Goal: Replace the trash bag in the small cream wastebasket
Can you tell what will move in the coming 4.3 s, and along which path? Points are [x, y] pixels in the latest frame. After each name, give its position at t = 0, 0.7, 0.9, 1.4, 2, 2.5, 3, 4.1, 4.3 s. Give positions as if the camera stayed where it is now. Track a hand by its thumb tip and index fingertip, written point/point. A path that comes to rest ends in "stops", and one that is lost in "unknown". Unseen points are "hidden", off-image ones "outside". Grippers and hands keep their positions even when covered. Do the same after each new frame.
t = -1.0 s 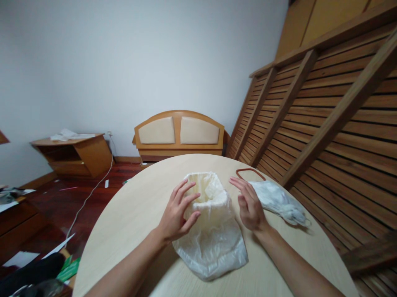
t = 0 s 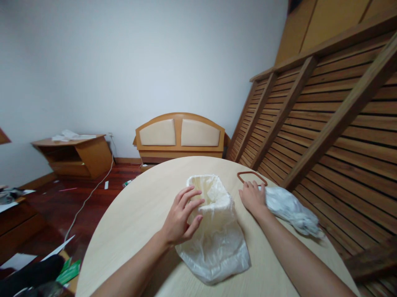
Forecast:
brown wastebasket rim ring: [252, 179] [247, 183] [240, 178] [232, 168] [205, 173] [211, 180] [211, 185] stops
left hand: [199, 214]/[205, 203] [197, 211]/[205, 208] [198, 211]/[205, 208] [182, 167]/[183, 160] [187, 163]/[186, 164] [194, 170]/[194, 172] [191, 175]/[193, 176] [192, 176]/[193, 179] [192, 176]/[193, 179]
right hand: [242, 190]/[245, 185] [245, 187]/[242, 189] [239, 182]/[236, 181] [229, 178]/[221, 177] [224, 193]/[218, 190] [223, 175]/[221, 170] [220, 178]/[217, 175] [218, 182]/[216, 181] [219, 183]/[217, 181]

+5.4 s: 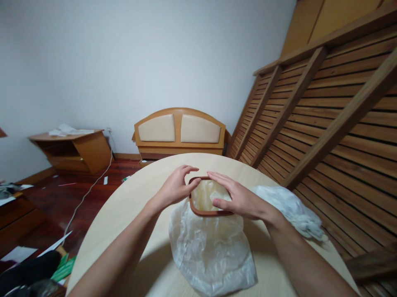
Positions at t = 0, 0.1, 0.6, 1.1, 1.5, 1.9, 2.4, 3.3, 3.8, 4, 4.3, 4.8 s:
small cream wastebasket: [211, 211] [211, 211] [211, 211] [212, 211] [211, 212] [212, 213] [212, 213] [212, 213] [213, 208] [214, 204] [215, 197] [214, 189]
translucent white trash bag: [211, 243] [211, 242] [211, 243] [212, 244] [212, 244] [212, 244] [212, 245] [212, 243] [214, 235] [215, 228] [217, 216] [220, 208]
brown wastebasket rim ring: [212, 196] [211, 196] [212, 197] [213, 196] [212, 197] [212, 198] [213, 198] [212, 198] [214, 192] [215, 188] [216, 180] [215, 173]
left hand: [199, 180]/[200, 172] [206, 188]/[206, 170] [211, 207]/[209, 174] [212, 212]/[212, 175] [212, 217]/[212, 176] [211, 218]/[211, 176] [210, 223]/[211, 176] [206, 225]/[203, 175] [212, 215]/[203, 170] [214, 208]/[201, 167] [215, 194]/[199, 166] [209, 187]/[201, 169]
right hand: [209, 203]/[205, 174] [210, 205]/[205, 175] [210, 205]/[205, 176] [209, 207]/[205, 177] [210, 208]/[205, 177] [209, 211]/[205, 177] [209, 214]/[203, 177] [220, 224]/[209, 177] unknown

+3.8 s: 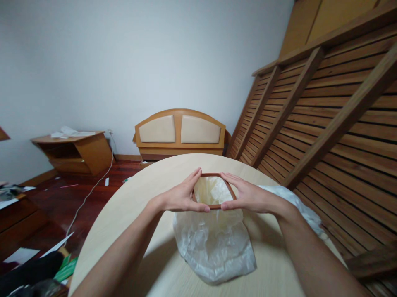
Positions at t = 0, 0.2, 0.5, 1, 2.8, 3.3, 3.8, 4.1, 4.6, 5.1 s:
small cream wastebasket: [212, 206] [213, 202] [214, 196] [214, 188] [247, 167] [250, 169] stops
translucent white trash bag: [213, 233] [214, 226] [216, 215] [219, 207] [241, 174] [241, 176] [245, 174] stops
brown wastebasket rim ring: [213, 191] [214, 187] [215, 179] [214, 173] [249, 156] [253, 156] stops
left hand: [211, 213]/[202, 170] [213, 206]/[200, 167] [214, 193]/[199, 166] [208, 186]/[201, 169] [199, 204]/[198, 199] [200, 207]/[199, 197] [203, 210]/[204, 198] stops

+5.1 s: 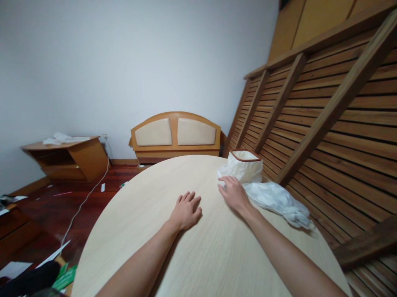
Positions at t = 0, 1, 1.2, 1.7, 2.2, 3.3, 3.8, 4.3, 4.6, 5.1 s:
small cream wastebasket: [244, 167] [212, 174] [202, 184] [198, 190] [204, 194] [181, 181] [189, 184] [198, 188] [202, 189] [208, 197]
translucent white trash bag: [239, 172] [206, 180] [193, 188] [188, 191] [193, 193] [184, 184] [193, 188] [203, 192] [210, 189] [209, 193]
brown wastebasket rim ring: [246, 155] [215, 166] [207, 177] [205, 187] [215, 193] [208, 225] [211, 248] stops
left hand: [200, 209]/[201, 199] [204, 203]/[183, 179] [203, 202]/[181, 179] [201, 202]/[186, 180] [200, 204]/[197, 186] [188, 190]/[164, 176] unknown
right hand: [220, 184]/[218, 180] [216, 184]/[212, 181] [209, 196]/[207, 194] [204, 206]/[209, 190] [207, 204]/[221, 176] [211, 254]/[196, 206] [208, 218]/[207, 219] [221, 189]/[220, 184] [230, 180]/[229, 174] [215, 207]/[202, 198]

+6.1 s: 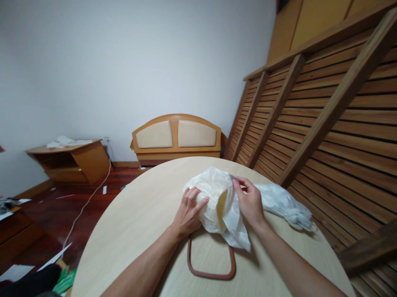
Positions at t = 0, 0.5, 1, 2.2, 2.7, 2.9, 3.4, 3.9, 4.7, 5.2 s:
small cream wastebasket: [212, 203] hidden hidden hidden hidden hidden hidden [210, 184] stops
translucent white trash bag: [217, 205] [206, 191] [207, 189] [206, 194] [194, 193] [197, 190] [198, 184] [198, 181] [204, 196] [196, 223]
left hand: [202, 211]/[208, 199] [200, 206]/[192, 188] [204, 207]/[198, 188] [194, 209]/[189, 205] [156, 189]/[161, 188] [161, 187]/[161, 186] [167, 186]/[167, 189] [163, 189]/[156, 189] [191, 224]/[198, 231] [182, 191]/[186, 186]
right hand: [233, 179]/[230, 180] [213, 207]/[204, 206] [218, 197]/[210, 196] [231, 191]/[231, 175] [231, 191]/[230, 188] [240, 183]/[239, 183] [251, 175]/[234, 175] [246, 182]/[246, 170] [210, 232]/[219, 216] [199, 264]/[198, 268]

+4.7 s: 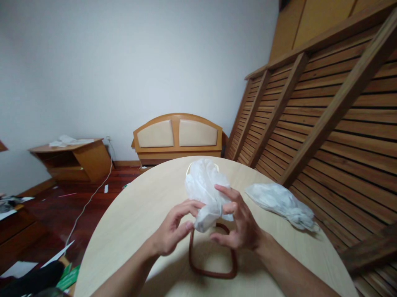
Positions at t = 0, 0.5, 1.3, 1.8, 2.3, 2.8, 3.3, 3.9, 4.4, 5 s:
translucent white trash bag: [207, 194] [199, 221] [197, 211] [199, 213] [201, 219] [203, 214] [161, 188] [147, 197] [137, 202] [137, 202]
crumpled bluish-white plastic bag: [280, 204] [280, 204] [280, 204] [280, 204] [280, 204] [280, 204] [280, 204] [280, 204] [273, 206] [217, 230]
left hand: [194, 222]/[201, 229] [184, 189]/[188, 185] [205, 228]/[203, 221] unknown
right hand: [213, 230]/[222, 215] [202, 262]/[201, 266] [204, 229]/[207, 195] [210, 231]/[210, 222] unknown

